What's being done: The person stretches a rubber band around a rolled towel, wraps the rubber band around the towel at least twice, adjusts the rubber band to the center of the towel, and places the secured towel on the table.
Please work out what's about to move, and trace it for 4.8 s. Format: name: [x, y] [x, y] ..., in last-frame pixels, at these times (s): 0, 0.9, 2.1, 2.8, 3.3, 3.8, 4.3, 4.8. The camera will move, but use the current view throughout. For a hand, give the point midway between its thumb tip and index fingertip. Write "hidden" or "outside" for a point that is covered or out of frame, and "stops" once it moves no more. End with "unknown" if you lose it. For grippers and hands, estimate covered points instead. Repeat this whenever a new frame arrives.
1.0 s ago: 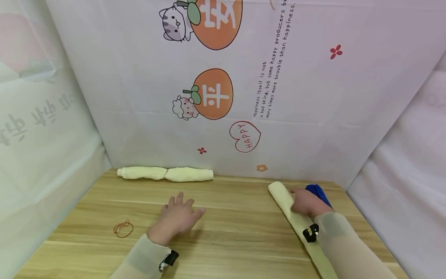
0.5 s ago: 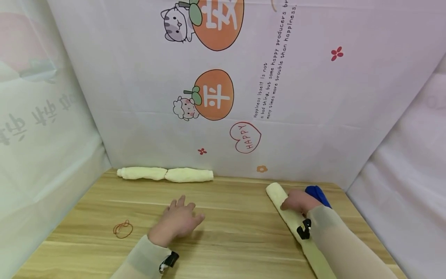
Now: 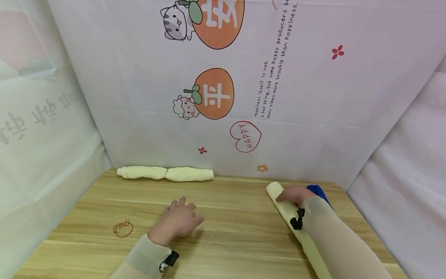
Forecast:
pale yellow rolled towel: [293, 222] [292, 221] [276, 191] [259, 195] [259, 196] [261, 198] [260, 200] [260, 202]
red rubber band: [123, 228] [123, 228] [123, 228] hidden hidden [125, 212] [149, 203] [165, 201]
right hand: [287, 199] [282, 194] [264, 172] [257, 192] [258, 194] [257, 197] stops

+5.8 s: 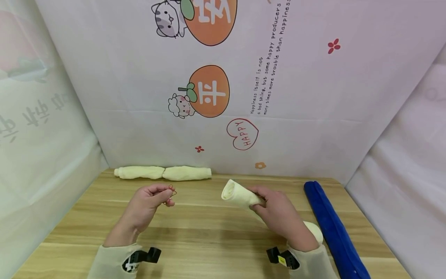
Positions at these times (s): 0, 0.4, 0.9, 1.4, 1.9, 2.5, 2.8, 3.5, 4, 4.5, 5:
pale yellow rolled towel: [255, 201] [254, 202] [244, 224] [242, 230] [242, 231] [241, 229] [242, 231] [243, 229] [253, 210] [256, 201] [249, 206]
red rubber band: [172, 193] [180, 200] [213, 205] [219, 205] [222, 207] [223, 206] [226, 203] [220, 199] [213, 195] [228, 196] [241, 198]
left hand: [179, 192] [189, 195] [219, 199] [231, 210] [229, 208] [234, 203] [235, 202] [230, 193] [226, 199] [242, 195] [253, 199]
right hand: [252, 199] [249, 199] [237, 216] [237, 223] [239, 224] [236, 220] [236, 224] [238, 222] [248, 208] [252, 197] [247, 204]

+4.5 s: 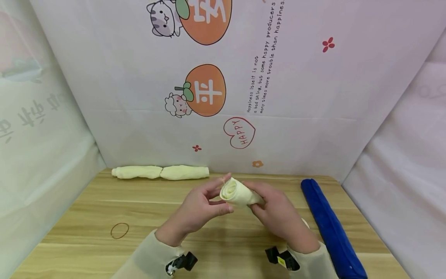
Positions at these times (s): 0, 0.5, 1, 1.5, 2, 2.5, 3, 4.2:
pale yellow rolled towel: [252, 198] [245, 204] [246, 204] [243, 204] [246, 207] [254, 197] [265, 205] [259, 209]
red rubber band: [224, 194] [237, 195] [235, 198] [234, 200] [238, 207] [244, 203] [235, 197] [233, 177]
left hand: [238, 193] [249, 197] [247, 200] [244, 203] [247, 207] [243, 204] [237, 219] [220, 177]
right hand: [248, 195] [243, 202] [245, 203] [240, 198] [246, 204] [253, 194] [261, 177] [254, 163]

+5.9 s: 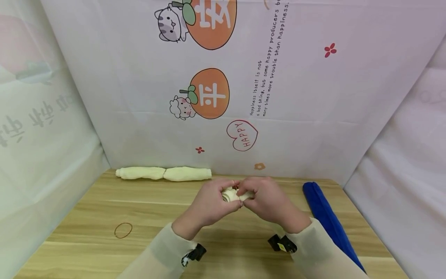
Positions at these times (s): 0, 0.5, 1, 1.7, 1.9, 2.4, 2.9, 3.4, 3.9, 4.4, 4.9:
pale yellow rolled towel: [245, 197] [246, 193] [250, 210] [252, 216] [252, 216] [255, 215] [251, 222] [251, 226] [251, 229] [246, 227] [247, 235]
red rubber band: [239, 196] [236, 193] [232, 190] [227, 194] [227, 194] [231, 192] [227, 195] [228, 195] [227, 200] [225, 196] [222, 204]
left hand: [247, 194] [240, 190] [233, 182] [227, 190] [227, 189] [229, 193] [226, 193] [226, 195] [229, 203] [221, 195] [218, 199]
right hand: [245, 199] [248, 193] [242, 189] [238, 192] [237, 192] [240, 189] [237, 190] [233, 197] [238, 203] [232, 194] [227, 202]

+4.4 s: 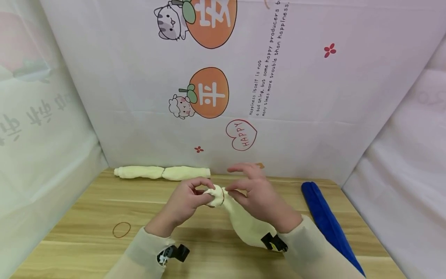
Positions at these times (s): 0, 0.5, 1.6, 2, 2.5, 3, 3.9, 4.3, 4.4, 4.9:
pale yellow rolled towel: [245, 226] [246, 235] [245, 243] [246, 242] [237, 236] [249, 253] [242, 244] [246, 238] [248, 240] [228, 223]
red rubber band: [224, 196] [221, 203] [225, 211] [227, 213] [226, 207] [226, 207] [228, 208] [227, 204] [227, 204] [221, 206]
left hand: [220, 194] [217, 198] [218, 203] [217, 201] [212, 190] [227, 189] [235, 199] [233, 193] [233, 192] [218, 181]
right hand: [231, 193] [226, 202] [233, 210] [243, 211] [245, 215] [229, 224] [235, 215] [236, 212] [235, 212] [236, 217]

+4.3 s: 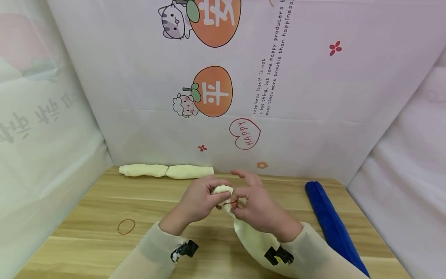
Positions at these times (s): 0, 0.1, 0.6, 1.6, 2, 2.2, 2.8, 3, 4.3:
pale yellow rolled towel: [249, 237] [252, 239] [231, 222] [235, 232] [218, 196] [222, 212] [229, 225] [235, 229] [229, 240]
red rubber band: [231, 203] [230, 202] [224, 205] [226, 202] [223, 207] [221, 207] [229, 204] stops
left hand: [237, 192] [236, 191] [222, 179] [226, 199] [223, 196] [214, 188] [226, 190] [232, 196] [230, 186]
right hand: [239, 211] [238, 211] [239, 216] [235, 214] [234, 216] [238, 223] [243, 217] [240, 213] [234, 220]

